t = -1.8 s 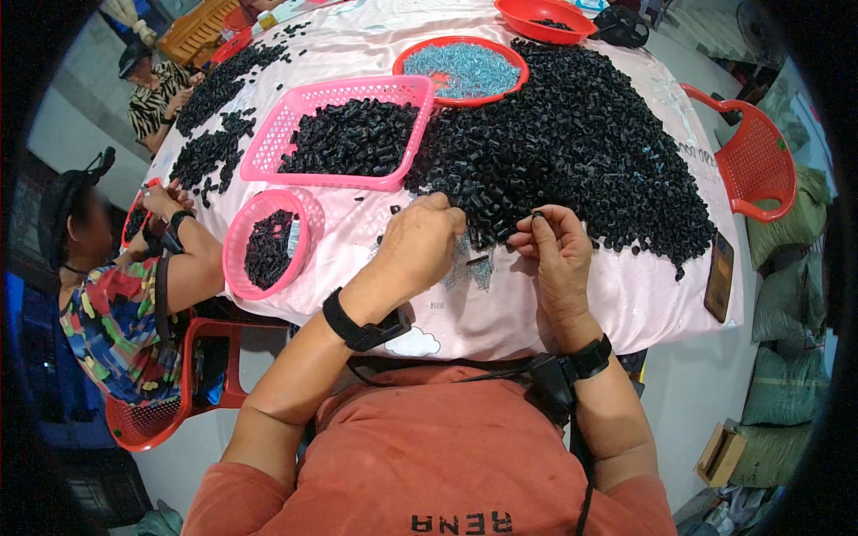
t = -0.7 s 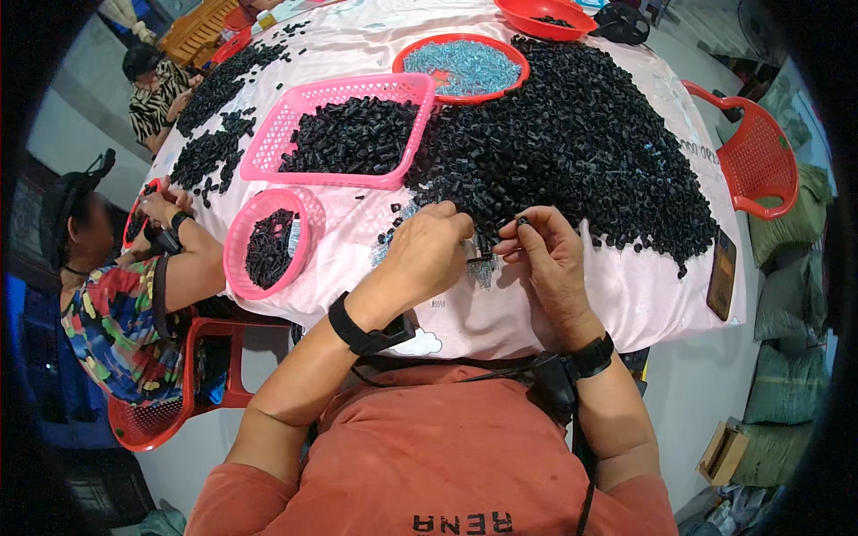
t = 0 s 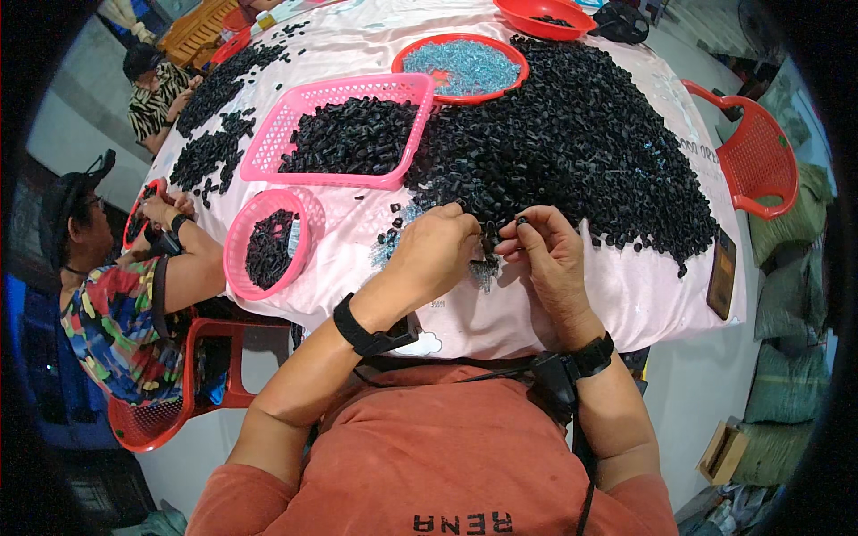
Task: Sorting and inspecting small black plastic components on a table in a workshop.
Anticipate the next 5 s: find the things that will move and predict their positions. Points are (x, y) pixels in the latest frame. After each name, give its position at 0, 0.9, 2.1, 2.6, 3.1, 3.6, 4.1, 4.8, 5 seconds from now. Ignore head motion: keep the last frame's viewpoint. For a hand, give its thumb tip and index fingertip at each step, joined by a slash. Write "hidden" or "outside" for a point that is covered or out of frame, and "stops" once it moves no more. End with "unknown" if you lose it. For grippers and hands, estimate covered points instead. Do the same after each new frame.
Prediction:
small black plastic component: (520, 220) (505, 241) (501, 237) (529, 219) (533, 215) (531, 215) (531, 218) (515, 227) (513, 227)
left hand: (469, 239)/(472, 235) (489, 235)/(479, 240) (485, 224)/(485, 222) (456, 244)/(458, 241) (471, 234)/(476, 224) (472, 244)/(477, 235) (481, 239)/(480, 235) (500, 223)/(503, 209) (501, 223)/(505, 212)
right hand: (520, 225)/(515, 218) (495, 247)/(502, 235) (494, 247)/(500, 235) (519, 224)/(525, 215) (530, 222)/(525, 207) (530, 221)/(525, 209) (528, 223)/(527, 213) (512, 234)/(510, 223) (512, 235)/(508, 225)

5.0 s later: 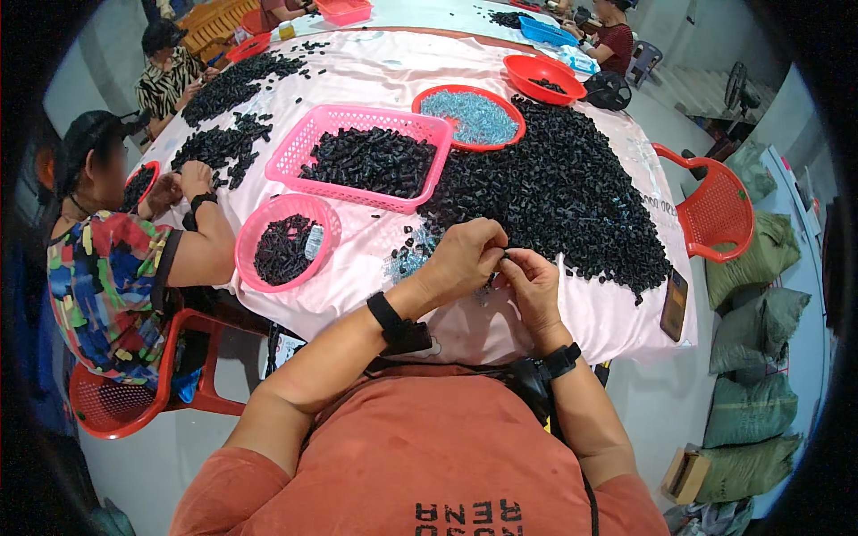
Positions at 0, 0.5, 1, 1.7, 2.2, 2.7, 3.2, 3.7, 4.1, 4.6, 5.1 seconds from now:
left hand: (497, 250)/(500, 241) (505, 247)/(506, 244) (512, 281)/(522, 251) (505, 281)/(511, 256) (459, 182)/(459, 145) (487, 274)/(493, 270) (501, 261)/(500, 254) (491, 278)/(495, 277) (490, 269)/(492, 262) (507, 270)/(509, 261) (515, 271)/(517, 259)
right hand: (502, 262)/(498, 255) (509, 256)/(500, 251) (519, 258)/(507, 256) (514, 263)/(501, 268) (535, 260)/(524, 259) (523, 262)/(514, 263) (519, 260)/(510, 260) (536, 257)/(527, 258) (520, 267)/(514, 258) (516, 270)/(509, 262) (517, 270)/(510, 264)

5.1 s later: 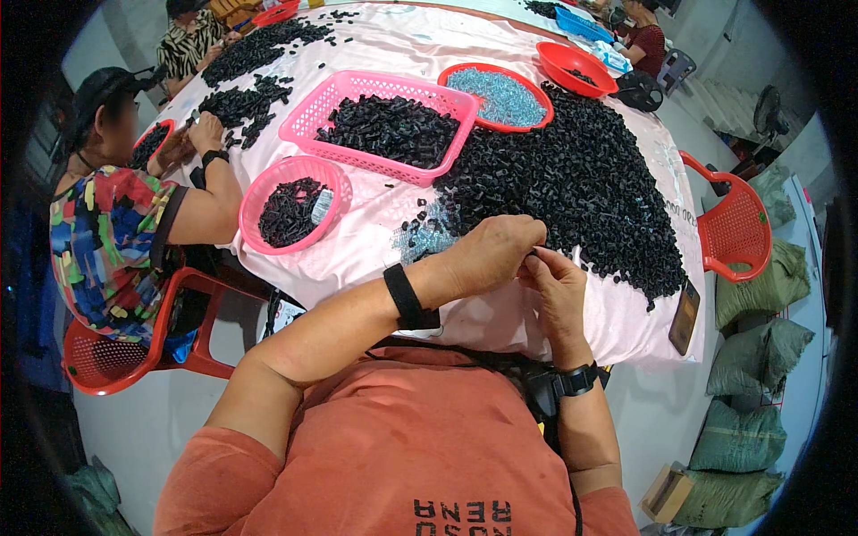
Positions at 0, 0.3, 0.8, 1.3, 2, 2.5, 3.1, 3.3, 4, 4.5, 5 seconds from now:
small black plastic component: (531, 252) (534, 248) (543, 247) (548, 247) (534, 249) (529, 249) hidden hidden hidden hidden hidden
left hand: (529, 258)/(533, 246) (522, 243)/(524, 236) (509, 275)/(514, 265) (511, 267)/(511, 261) (533, 242)/(536, 236) (529, 253)/(538, 242) (519, 268)/(534, 241) (518, 267)/(534, 241) (524, 269)/(533, 242) (507, 209)/(509, 185) (493, 242)/(501, 238)
right hand: (531, 258)/(524, 250) (536, 255)/(529, 248) (544, 253)/(539, 244) (549, 252)/(544, 244) (533, 255)/(523, 248) (540, 253)/(528, 249) (533, 252)/(522, 252) (535, 254)/(522, 254) (537, 250)/(524, 246) (545, 248)/(530, 258) (554, 248)/(540, 249)

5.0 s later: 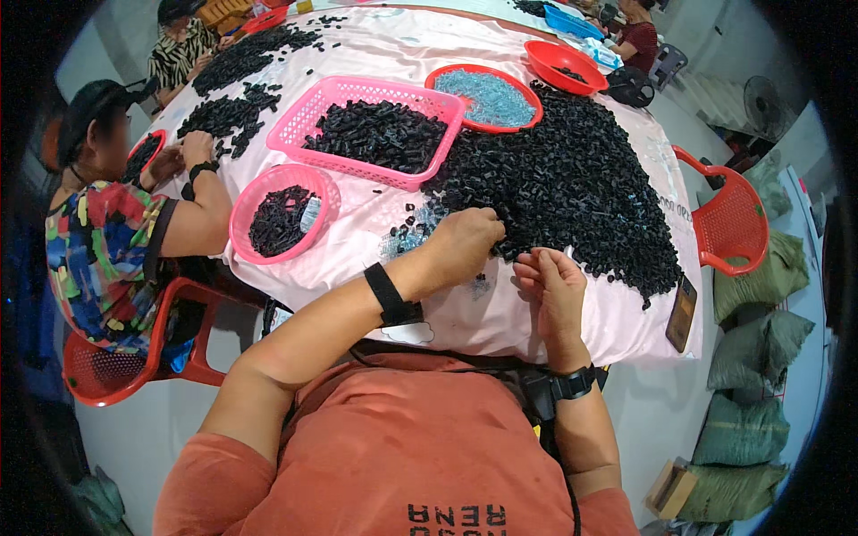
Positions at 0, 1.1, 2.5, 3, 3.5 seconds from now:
left hand: (485, 245)/(492, 241) (483, 287)/(482, 278) (510, 244)/(518, 238) (522, 252)/(532, 243) (517, 242)/(526, 234)
right hand: (546, 249)/(532, 251) (523, 258)/(518, 243) (519, 259)/(512, 247) (519, 261)/(513, 251) (524, 257)/(519, 249)

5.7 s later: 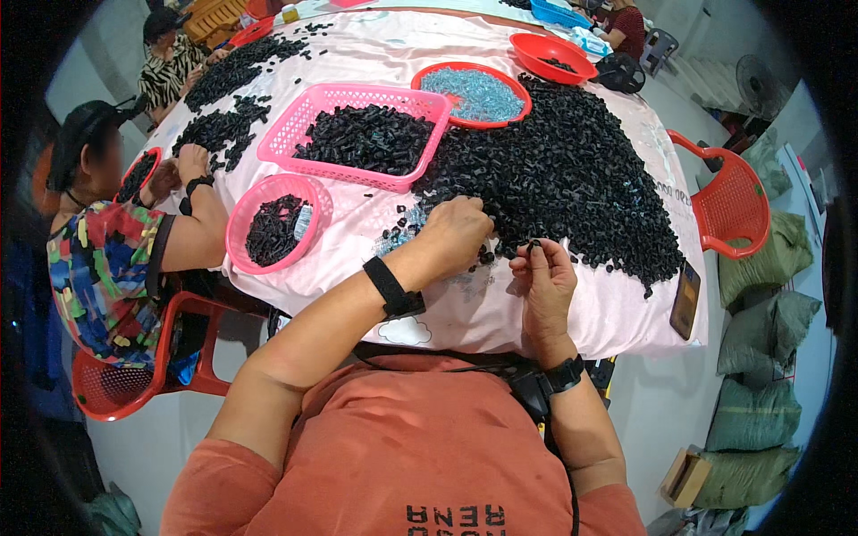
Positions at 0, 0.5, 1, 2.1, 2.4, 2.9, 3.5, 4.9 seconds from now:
left hand: (474, 237)/(488, 233) (477, 232)/(486, 227) (478, 234)/(485, 230) (472, 216)/(481, 216) (485, 240)/(486, 235) (500, 246)/(492, 239) (496, 239)/(499, 234) (530, 237)/(535, 231)

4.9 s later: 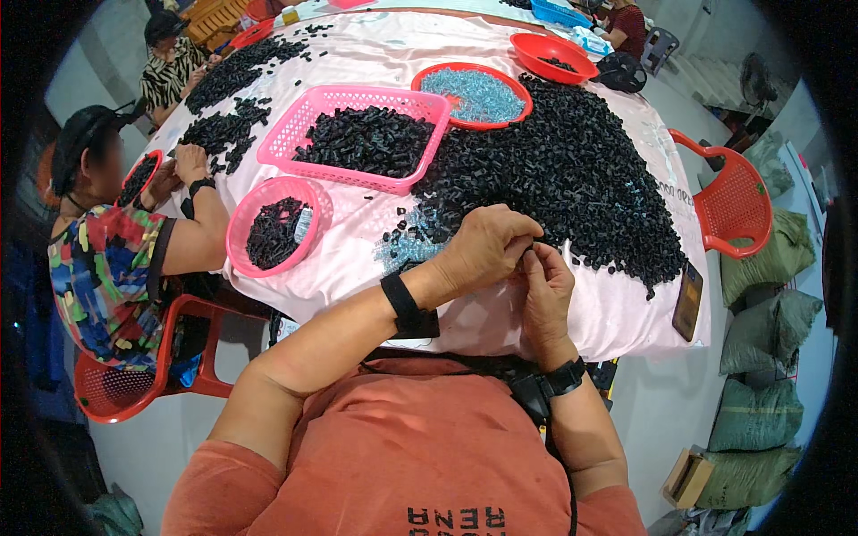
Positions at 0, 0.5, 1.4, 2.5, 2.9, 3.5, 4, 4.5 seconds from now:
left hand: (530, 238)/(535, 232) (521, 269)/(536, 243) (516, 269)/(522, 246) (515, 267)/(524, 243) (512, 259)/(516, 241) (466, 188)/(459, 138) (481, 193)/(490, 144) (473, 189)/(483, 142)
right hand: (530, 252)/(520, 245) (538, 251)/(526, 246) (531, 251)/(515, 255) (529, 252)/(513, 263) (527, 249)/(509, 260) (765, 454)/(800, 264) (802, 406)/(812, 209) (782, 383)/(775, 215)

